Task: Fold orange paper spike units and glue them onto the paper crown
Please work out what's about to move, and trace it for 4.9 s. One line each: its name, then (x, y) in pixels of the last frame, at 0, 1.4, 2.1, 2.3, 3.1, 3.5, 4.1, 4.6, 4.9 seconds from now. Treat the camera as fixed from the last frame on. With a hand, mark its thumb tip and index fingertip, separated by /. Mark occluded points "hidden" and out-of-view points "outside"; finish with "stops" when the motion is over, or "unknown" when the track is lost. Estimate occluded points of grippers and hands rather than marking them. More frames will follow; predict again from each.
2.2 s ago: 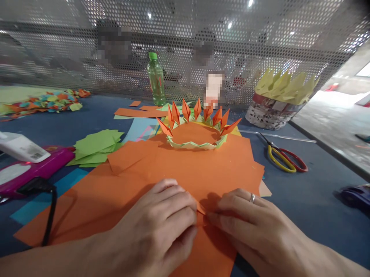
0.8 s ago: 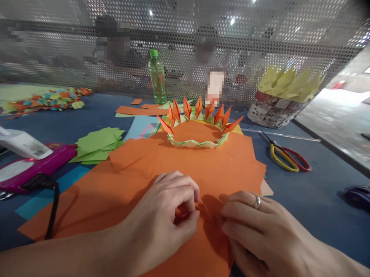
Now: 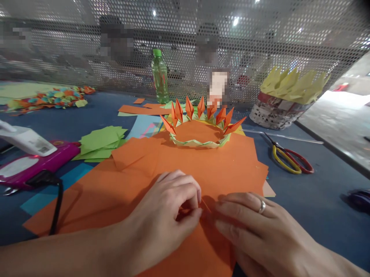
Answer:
small folded orange paper spike: (208, 212) (194, 203) (194, 203) (195, 205) (195, 203) (195, 214) (206, 225) (207, 219) (206, 205)
left hand: (191, 205)/(192, 215) (179, 200)/(194, 178) (193, 204)/(194, 175) (207, 216)/(194, 172) (167, 207)/(206, 185) (168, 209)/(198, 206) (189, 216)/(208, 223) (196, 219)/(208, 225) (183, 217)/(207, 214)
right hand: (236, 228)/(213, 224) (228, 231)/(211, 228) (227, 227)/(213, 230) (229, 228)/(211, 228) (231, 228)/(211, 228) (239, 213)/(217, 202) (237, 209)/(206, 190) (213, 256)/(213, 233) (235, 221)/(215, 226)

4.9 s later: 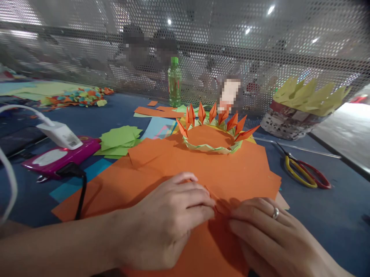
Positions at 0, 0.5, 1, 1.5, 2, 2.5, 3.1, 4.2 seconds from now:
small folded orange paper spike: (219, 210) (223, 212) (221, 218) (224, 220) (226, 223) stops
left hand: (197, 220)/(220, 219) (208, 225)/(220, 216) (203, 223)/(212, 227) (213, 228)/(215, 233) (217, 230)/(220, 235) (215, 222)/(223, 238) (217, 222)/(217, 236) (206, 219)/(211, 231)
right hand: (249, 229)/(228, 233) (254, 223)/(235, 221) (252, 225)/(229, 228) (239, 234)/(235, 245) (247, 243)/(241, 261) (263, 238)/(244, 257) (261, 237)/(247, 256) (253, 246)/(247, 258)

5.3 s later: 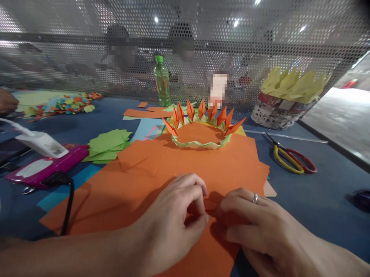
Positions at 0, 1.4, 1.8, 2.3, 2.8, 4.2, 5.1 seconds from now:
small folded orange paper spike: (212, 211) (204, 205) (203, 201) (205, 201) (213, 204) (214, 205) (213, 201)
left hand: (197, 214)/(199, 218) (196, 211)/(210, 192) (190, 208)/(210, 193) (193, 208)/(213, 191) (194, 207)/(212, 200) (217, 244)/(219, 234) (219, 245)/(217, 240)
right hand: (237, 227)/(231, 251) (231, 225)/(230, 246) (240, 219)/(224, 231) (232, 211)/(209, 212) (232, 209)/(230, 227) (224, 213)/(225, 220) (223, 213)/(226, 217)

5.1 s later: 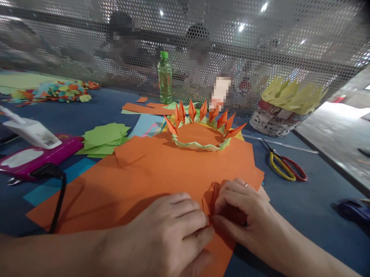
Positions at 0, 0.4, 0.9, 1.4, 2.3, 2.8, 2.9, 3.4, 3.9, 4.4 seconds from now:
left hand: (216, 247)/(213, 242) (215, 249)/(209, 243) (213, 253)/(209, 239) (214, 252)/(209, 240) (208, 248)/(211, 238) (213, 245)/(210, 237) (213, 243)/(208, 238) (219, 243)/(211, 235) (213, 234)/(217, 233) (212, 235)/(216, 237)
right hand: (219, 215)/(222, 220) (216, 214)/(223, 217) (214, 211)/(224, 217) (216, 210)/(223, 210) (222, 201)/(224, 205) (224, 207)/(223, 211) (219, 212)/(223, 212) (214, 220)/(221, 213) (220, 209)/(223, 216) (222, 209)/(222, 219)

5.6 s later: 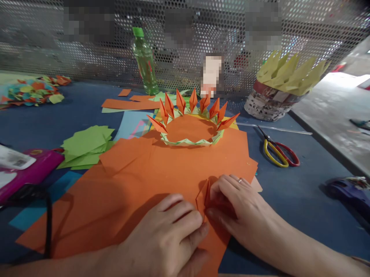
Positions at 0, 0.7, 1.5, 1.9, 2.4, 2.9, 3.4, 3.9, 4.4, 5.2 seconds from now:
small folded orange paper spike: (204, 199) (204, 204) (201, 187) (200, 191) (199, 197) (196, 174) (198, 172) (192, 177) (194, 176) (196, 185)
left hand: (210, 243)/(207, 237) (206, 249)/(211, 236) (187, 175)/(194, 170) (205, 185)/(208, 194) (207, 202)/(195, 198) (198, 183)/(190, 183) (185, 181)/(187, 174) (186, 185)/(190, 196) (179, 184)/(189, 195) (188, 191)/(190, 203)
right hand: (218, 205)/(218, 207) (221, 185)/(213, 180) (205, 169)/(200, 160) (207, 170)/(203, 163) (209, 176)/(205, 165) (197, 198)/(199, 167) (203, 192)/(201, 168) (206, 190)/(199, 169) (207, 186)/(200, 165) (211, 191)/(200, 173)

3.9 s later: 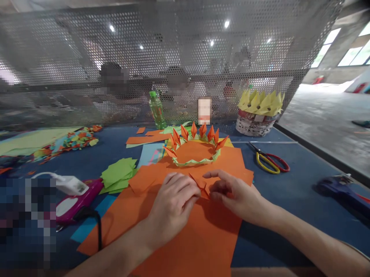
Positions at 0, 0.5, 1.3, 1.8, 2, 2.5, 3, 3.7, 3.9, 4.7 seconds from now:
small folded orange paper spike: (200, 187) (201, 185) (204, 194) (205, 195) stops
left hand: (196, 192)/(200, 200) (191, 191)/(199, 199) (199, 199)/(201, 208) (198, 199)/(201, 208) (199, 199)/(201, 207) (202, 201)/(204, 206) (199, 201)/(203, 207) stops

